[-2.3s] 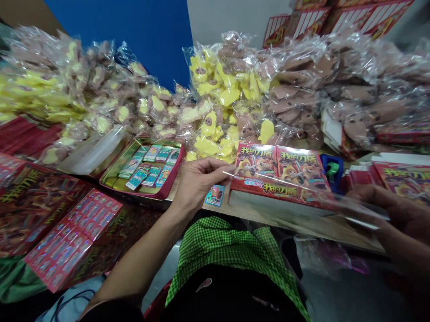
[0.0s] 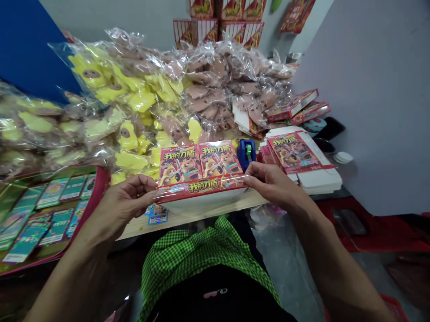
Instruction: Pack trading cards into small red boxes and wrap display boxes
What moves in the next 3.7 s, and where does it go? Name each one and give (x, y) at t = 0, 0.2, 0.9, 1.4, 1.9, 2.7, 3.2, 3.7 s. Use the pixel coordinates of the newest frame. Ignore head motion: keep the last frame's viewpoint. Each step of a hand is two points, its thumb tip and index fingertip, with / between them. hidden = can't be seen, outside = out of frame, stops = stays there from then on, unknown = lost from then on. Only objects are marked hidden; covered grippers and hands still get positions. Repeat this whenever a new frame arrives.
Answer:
clear plastic wrapping bag: (203, 192) (203, 192) (208, 195) (202, 172) (211, 197) (206, 202) stops
left hand: (166, 191)/(156, 190) (166, 190)/(155, 191) (178, 184)/(185, 179) (160, 136)/(162, 150) (153, 203)/(158, 182) (158, 194)/(160, 188) (153, 193)/(154, 201) (155, 199)/(154, 189)
right hand: (239, 177)/(248, 183) (241, 178)/(248, 183) (258, 167)/(257, 158) (237, 165)/(228, 157) (243, 184)/(241, 178) unknown

